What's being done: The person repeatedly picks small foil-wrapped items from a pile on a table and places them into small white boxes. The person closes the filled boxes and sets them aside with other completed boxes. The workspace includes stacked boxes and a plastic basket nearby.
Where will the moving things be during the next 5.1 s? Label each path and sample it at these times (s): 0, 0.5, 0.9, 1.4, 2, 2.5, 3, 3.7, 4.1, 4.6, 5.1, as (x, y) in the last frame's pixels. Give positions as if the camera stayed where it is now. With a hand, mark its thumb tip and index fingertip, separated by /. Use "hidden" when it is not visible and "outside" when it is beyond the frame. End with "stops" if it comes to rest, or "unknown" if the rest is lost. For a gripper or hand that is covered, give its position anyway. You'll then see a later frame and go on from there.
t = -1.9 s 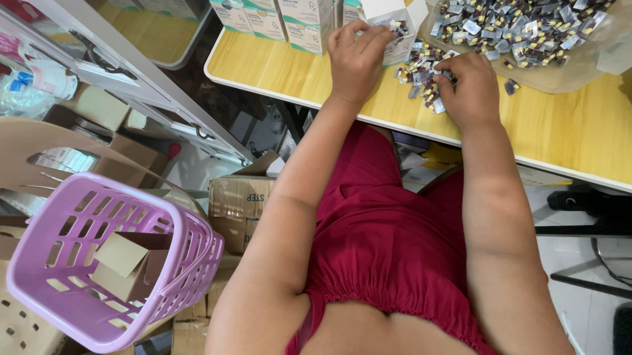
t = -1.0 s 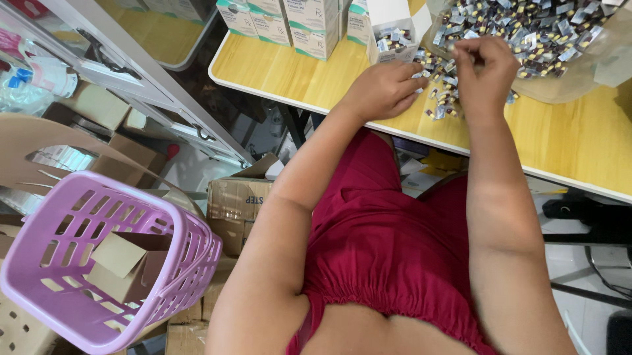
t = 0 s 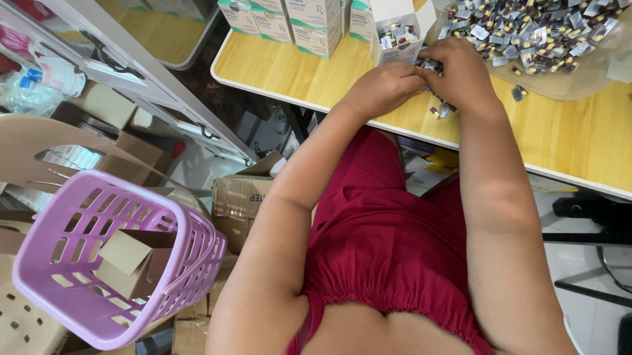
left hand: (422, 91)/(418, 86) (403, 21)/(400, 16) (392, 34)/(384, 23) (401, 55)/(372, 4) (412, 77)/(407, 67) (413, 93)/(413, 89) (409, 90)/(413, 90) (407, 88)/(408, 87) (408, 44)/(416, 38) (403, 61)/(371, 2) (397, 57)/(367, 18)
right hand: (423, 72)/(424, 55) (426, 65)/(426, 56) (457, 28)/(459, 17) (416, 23)/(413, 16) (413, 92)/(418, 72) (433, 76)/(434, 66) (414, 24)/(416, 13) (448, 79)/(455, 57) (447, 88)/(447, 82) (418, 21)/(420, 14) (430, 29)/(430, 21)

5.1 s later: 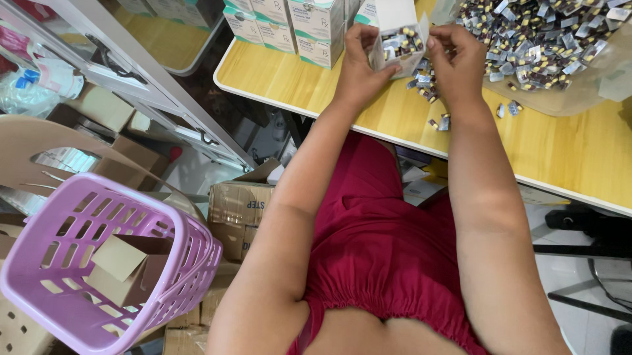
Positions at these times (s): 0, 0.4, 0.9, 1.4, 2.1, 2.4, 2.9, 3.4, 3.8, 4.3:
white and teal medicine box: (400, 49) (394, 54) (397, 58) stops
left hand: (399, 68)/(371, 29) (393, 72)/(382, 38) (394, 77)/(391, 48) (392, 77)/(391, 46) (391, 72)/(387, 32) (391, 62)/(396, 44) (387, 56)/(393, 49) (384, 52)/(389, 46) (384, 50)/(387, 46) (382, 55)/(390, 51)
right hand: (432, 41)/(432, 34) (414, 50)/(410, 40) (409, 58)/(415, 41) (405, 60)/(433, 19) (404, 60)/(405, 52) (406, 60)/(406, 54) (413, 62)/(410, 58) (422, 59)/(417, 61) (404, 67)/(409, 64) (402, 66)/(414, 60)

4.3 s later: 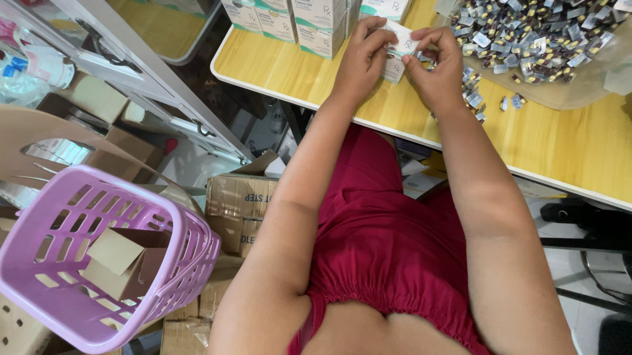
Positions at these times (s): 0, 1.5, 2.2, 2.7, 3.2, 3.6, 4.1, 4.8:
white and teal medicine box: (397, 51) (367, 33) stops
white and teal medicine box: hidden hidden hidden hidden outside outside (523, 62) (495, 67)
left hand: (384, 46)/(393, 42) (381, 53)/(372, 29) (463, 81)/(436, 36) (481, 80)/(461, 38) (504, 93)/(507, 41) (501, 90)/(504, 42) (495, 99)/(509, 53) (465, 74)/(453, 50)
right hand: (405, 58)/(418, 52) (448, 51)/(438, 42) (532, 48)/(531, 49) (538, 58)/(535, 55) outside outside (566, 59)/(524, 49) (521, 80)/(553, 40)

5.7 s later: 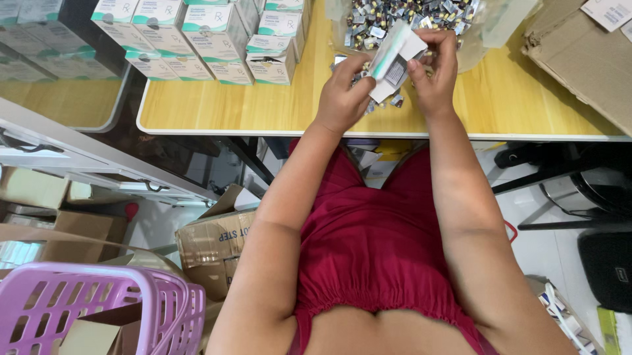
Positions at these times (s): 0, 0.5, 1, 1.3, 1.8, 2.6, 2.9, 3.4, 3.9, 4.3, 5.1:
white and teal medicine box: (393, 63) (334, 66) (301, 87) (299, 83) (306, 91) (300, 84) (306, 93) (311, 94) (312, 88) (328, 68) (322, 67)
left hand: (368, 86)/(369, 82) (304, 76)/(303, 74) (291, 97)/(282, 85) (289, 99)/(275, 67) (319, 119)/(290, 74) (308, 105)/(279, 72) (318, 113)/(273, 66) (319, 115)/(275, 75) (318, 111)/(278, 77) (332, 94)/(295, 53) (377, 101)/(385, 84)
right hand: (409, 60)/(423, 37) (361, 33)/(365, 57) (323, 66)/(326, 46) (324, 73)/(312, 48) (334, 83)/(314, 53) (336, 38)/(333, 33) (406, 47)/(402, 39) (375, 83)/(374, 59) (342, 86)/(334, 63) (375, 87)/(371, 75) (396, 89)/(392, 70)

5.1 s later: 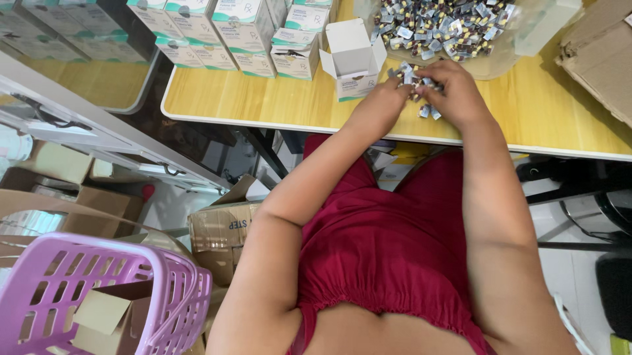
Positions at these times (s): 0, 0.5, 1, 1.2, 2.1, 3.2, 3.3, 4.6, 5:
left hand: (399, 104)/(409, 87) (408, 97)/(418, 87) (394, 103)/(394, 101) (396, 105)/(400, 103) (404, 96)/(415, 83) (363, 48)/(369, 36) (371, 53)/(372, 41) (364, 70)/(359, 59) (384, 84)/(380, 80)
right hand: (419, 94)/(418, 74) (431, 83)/(429, 73) (422, 64)/(423, 60) (373, 50)/(373, 38) (427, 99)/(429, 81) (430, 77)/(435, 71) (425, 67)/(430, 59) (403, 41)/(410, 31) (403, 40)/(410, 32)

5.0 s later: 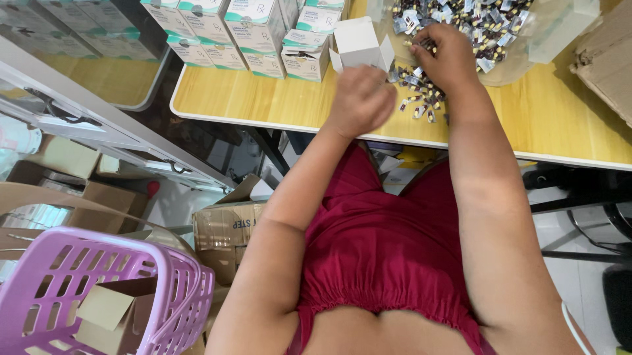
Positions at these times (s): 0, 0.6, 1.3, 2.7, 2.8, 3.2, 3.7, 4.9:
left hand: (393, 93)/(389, 89) (407, 118)/(417, 110) (408, 118)/(409, 115) (372, 73)/(369, 65) (377, 76)/(367, 62) (405, 109)/(400, 107) (401, 105)/(405, 103) (401, 120)/(410, 105)
right hand: (412, 50)/(419, 42) (413, 44)/(419, 38) (365, 65)/(361, 44) (424, 103)/(427, 99) (424, 84)/(428, 83) (421, 56)/(421, 48) (424, 93)/(427, 85) (415, 86)/(407, 73)

